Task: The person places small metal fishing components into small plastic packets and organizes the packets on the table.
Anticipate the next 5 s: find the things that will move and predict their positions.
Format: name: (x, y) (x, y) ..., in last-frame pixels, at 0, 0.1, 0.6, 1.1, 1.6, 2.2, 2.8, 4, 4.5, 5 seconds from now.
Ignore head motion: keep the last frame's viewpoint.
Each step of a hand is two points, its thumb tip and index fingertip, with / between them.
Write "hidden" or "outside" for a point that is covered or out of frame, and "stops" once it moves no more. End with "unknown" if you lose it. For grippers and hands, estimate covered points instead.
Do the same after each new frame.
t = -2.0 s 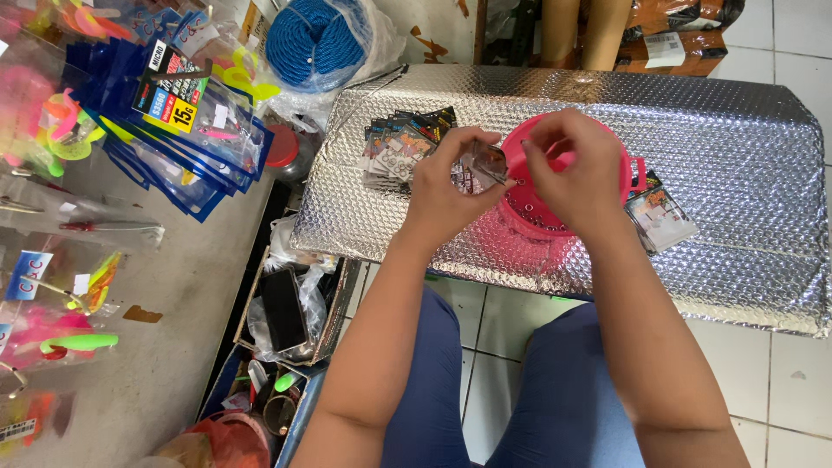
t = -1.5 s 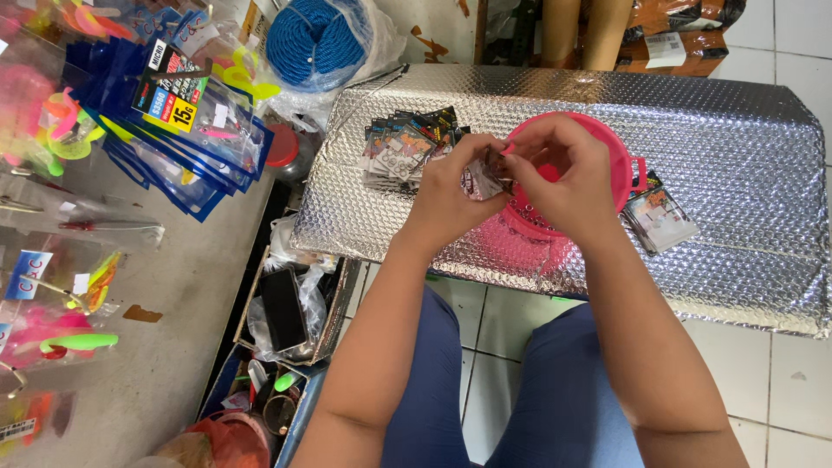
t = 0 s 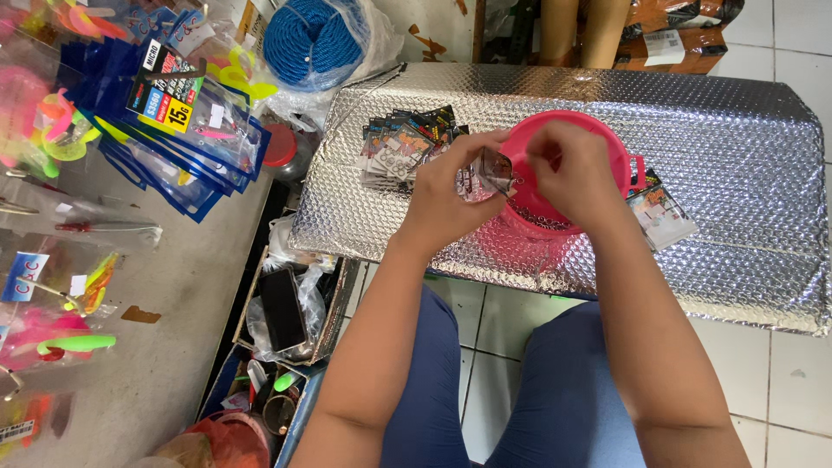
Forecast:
small printed plastic packet: (484, 175) (483, 176) (492, 177) (490, 176) (441, 146) (435, 148) (437, 150) (448, 161) (440, 152) (440, 153)
left hand: (503, 190)/(501, 150) (509, 192)/(502, 149) (509, 201)/(501, 153) (506, 202)/(500, 153) (465, 166)/(441, 124) (463, 167)/(439, 124) (465, 168)/(440, 126) (467, 186)/(455, 142) (466, 173)/(443, 129) (465, 174)/(443, 132)
right hand: (538, 163)/(530, 153) (533, 151)/(536, 140) (507, 157)/(520, 141) (508, 157)/(519, 143) (521, 199)/(536, 193) (546, 228)/(541, 224) (545, 224)/(537, 223) (500, 136)/(483, 135) (532, 203)/(544, 196) (546, 229)/(543, 217)

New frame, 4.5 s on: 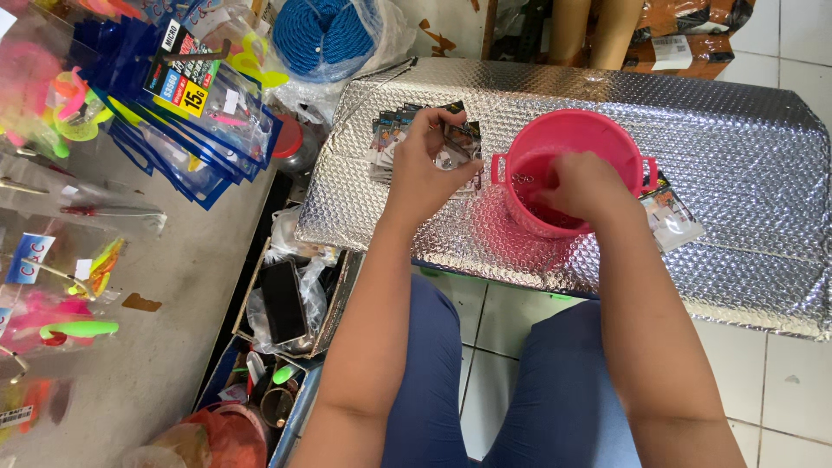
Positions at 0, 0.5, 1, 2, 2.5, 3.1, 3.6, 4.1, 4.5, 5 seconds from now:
small printed plastic packet: (455, 146) (455, 147) (457, 148) (463, 155) (458, 152) (451, 145) (450, 146) (449, 146) (451, 145) (470, 158)
left hand: (481, 168)/(460, 123) (480, 168)/(459, 125) (480, 169)/(459, 127) (481, 177)/(470, 133) (479, 176)/(464, 133) (475, 163)/(451, 122) (475, 164)/(451, 122) (475, 163)/(450, 123) (477, 165)/(452, 123) (490, 184)/(479, 138)
right hand: (541, 201)/(553, 194) (553, 227)/(550, 215) (546, 227)/(550, 213) (500, 134)/(487, 133) (532, 128)/(516, 124) (541, 222)/(542, 217) (544, 221)/(536, 223) (542, 211)/(540, 209) (538, 133)/(542, 130) (495, 147)/(493, 145)

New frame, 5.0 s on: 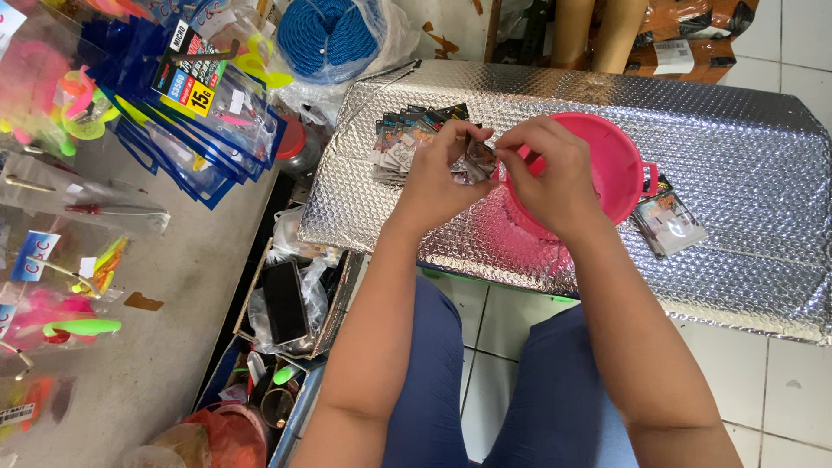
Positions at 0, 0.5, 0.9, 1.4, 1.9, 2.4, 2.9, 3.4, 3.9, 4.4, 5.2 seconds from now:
small printed plastic packet: (474, 160) (461, 149) (440, 138) (442, 139) (443, 140) (445, 141) (459, 149) (479, 167) (475, 164) (480, 168) (472, 159)
left hand: (493, 185)/(483, 140) (486, 175)/(468, 130) (466, 149)/(436, 116) (470, 152)/(440, 118) (470, 152)/(442, 119) (472, 153)/(444, 119) (485, 173)/(462, 128) (494, 194)/(491, 150) (492, 184)/(487, 144) (496, 191)/(492, 143) (493, 186)/(479, 141)
right hand: (499, 149)/(497, 147) (535, 132)/(533, 131) (548, 208)/(555, 201) (552, 228)/(545, 225) (547, 229)/(547, 222) (552, 228)/(552, 219) (547, 169)/(540, 158) (507, 155)/(500, 153) (499, 169)/(496, 158) (504, 171)/(499, 162) (549, 231)/(555, 213)

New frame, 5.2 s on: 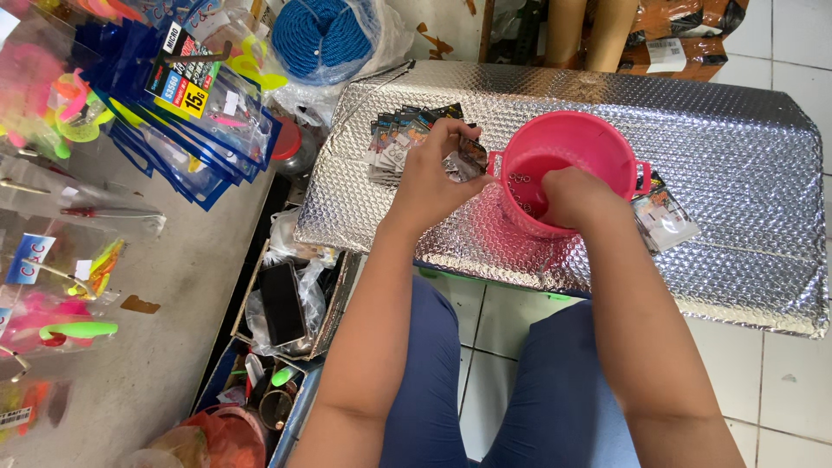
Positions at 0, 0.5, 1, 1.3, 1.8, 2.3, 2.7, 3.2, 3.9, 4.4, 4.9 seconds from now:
small printed plastic packet: (465, 157) (464, 157) (467, 160) (470, 162) (459, 154) (439, 139) (442, 140) (445, 143) (471, 163) (453, 149) (451, 147)
left hand: (486, 183)/(472, 139) (485, 183)/(472, 138) (487, 183)/(475, 140) (485, 186)/(478, 143) (484, 175)/(467, 135) (469, 152)/(438, 118) (474, 152)/(441, 120) (475, 158)/(447, 123) (488, 188)/(479, 146) (478, 171)/(456, 131) (477, 165)/(449, 126)
right hand: (543, 228)/(550, 211) (543, 221)/(541, 219) (515, 144)/(507, 135) (497, 149)/(491, 139) (529, 146)/(526, 137) (540, 227)/(545, 219) (554, 226)/(547, 218) (554, 210)/(543, 208) (499, 151)/(491, 137) (532, 181)/(540, 177) (549, 225)/(545, 219)

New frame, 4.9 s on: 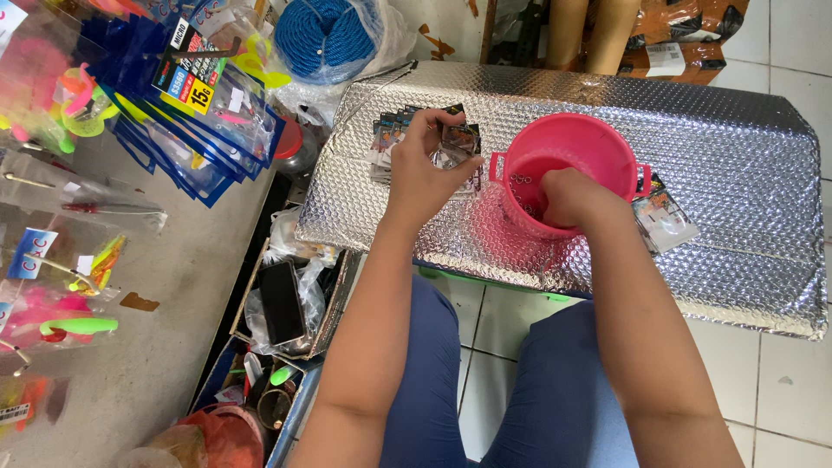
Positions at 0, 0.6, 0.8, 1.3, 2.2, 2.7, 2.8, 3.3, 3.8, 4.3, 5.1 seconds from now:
small printed plastic packet: (455, 146) (456, 147) (455, 147) (468, 154) (485, 168) (496, 172) (491, 175) (495, 173) (490, 150) (503, 140) (437, 122)
left hand: (481, 164)/(454, 124) (481, 164)/(457, 124) (482, 167)/(456, 127) (494, 177)/(476, 137) (506, 195)/(496, 148) (499, 183)/(495, 129) (496, 185)/(494, 131) (498, 180)/(496, 144) (494, 159)/(472, 136) (494, 174)/(501, 142) (433, 144)/(429, 124)
right hand: (550, 225)/(546, 219) (548, 222)/(545, 219) (551, 223)/(547, 218) (534, 138)/(531, 129) (510, 169)/(502, 149) (520, 155)/(512, 133) (517, 158)/(511, 128) (513, 168)/(500, 157) (511, 158)/(513, 157) (516, 147)/(522, 154) (533, 132)/(535, 124)

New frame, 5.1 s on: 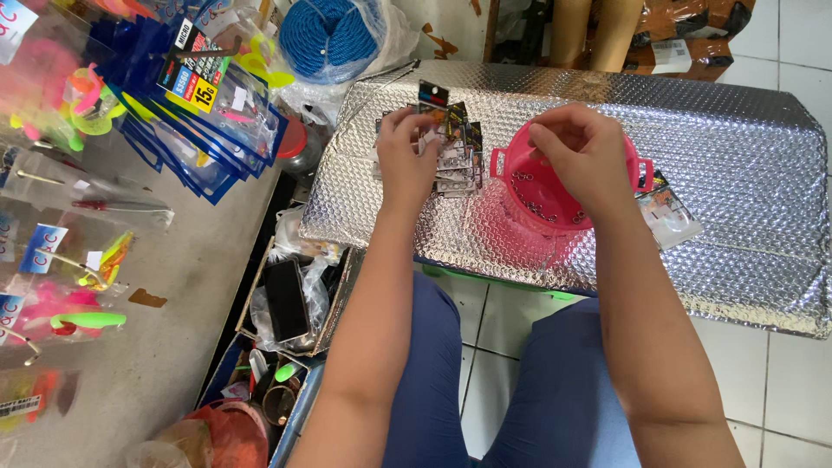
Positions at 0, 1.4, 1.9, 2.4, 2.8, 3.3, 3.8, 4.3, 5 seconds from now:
small printed plastic packet: (434, 120) (424, 137) stops
small printed plastic packet: (668, 214) (667, 220) (675, 194) (623, 123) (514, 132) (515, 160) (515, 174) (506, 174) (520, 168)
left hand: (435, 142)/(431, 123) (479, 127)/(471, 119) (480, 132)/(472, 121) (558, 186)/(541, 139) (519, 164)/(528, 134) (505, 171)/(522, 152) (505, 173)/(522, 163) (507, 161)/(520, 150) (531, 190)/(531, 138)
right hand: (533, 130)/(535, 122) (642, 214)/(674, 196) (674, 200)/(709, 171) (608, 127)/(649, 115) (516, 161)/(535, 127) (520, 161)/(518, 145) (541, 149)/(536, 148) (540, 149)/(536, 150) (518, 184)/(543, 137)

